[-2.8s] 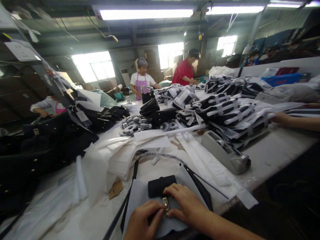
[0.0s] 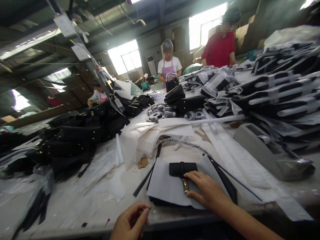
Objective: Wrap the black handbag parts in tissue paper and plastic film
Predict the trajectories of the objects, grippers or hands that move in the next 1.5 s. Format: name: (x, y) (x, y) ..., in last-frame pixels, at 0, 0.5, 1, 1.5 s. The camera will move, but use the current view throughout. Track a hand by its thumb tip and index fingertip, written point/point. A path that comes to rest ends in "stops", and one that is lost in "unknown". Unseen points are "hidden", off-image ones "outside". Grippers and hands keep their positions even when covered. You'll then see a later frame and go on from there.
left hand: (147, 207)/(149, 211) (184, 191)/(185, 185) (183, 191)/(184, 183) (181, 191)/(183, 177)
right hand: (189, 192)/(184, 177) (188, 194)/(184, 182) (187, 190)/(187, 188) (183, 187)/(181, 186)

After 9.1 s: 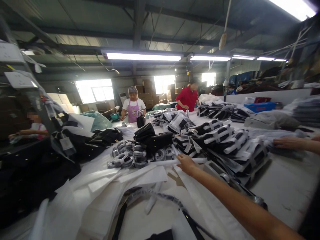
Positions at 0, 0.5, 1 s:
black handbag with gold clasp and tissue-covered flap: (162, 236) outside outside
right hand: (175, 163)/(174, 159) (195, 169)/(188, 159) unknown

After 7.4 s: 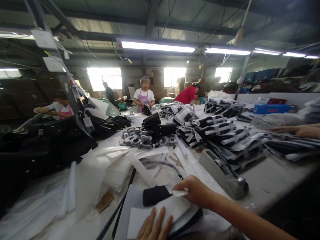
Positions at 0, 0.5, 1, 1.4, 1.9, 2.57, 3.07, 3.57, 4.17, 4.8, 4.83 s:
clear plastic film strip: hidden (188, 232) outside outside outside outside hidden hidden (188, 224) (192, 226) (192, 227)

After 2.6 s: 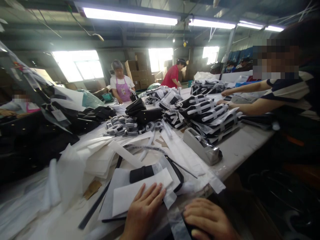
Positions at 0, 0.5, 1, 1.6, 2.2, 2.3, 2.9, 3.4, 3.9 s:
clear plastic film strip: (176, 220) hidden hidden (169, 192) (172, 192) (172, 193) (171, 210) (170, 214) (168, 187)
right hand: (188, 227)/(182, 220) (165, 197)/(167, 192) (167, 194)/(167, 191) (169, 188)/(168, 190) (184, 205)/(173, 200) (187, 209)/(174, 203) (179, 228)/(172, 225) (175, 211)/(167, 211) (168, 186)/(165, 189)

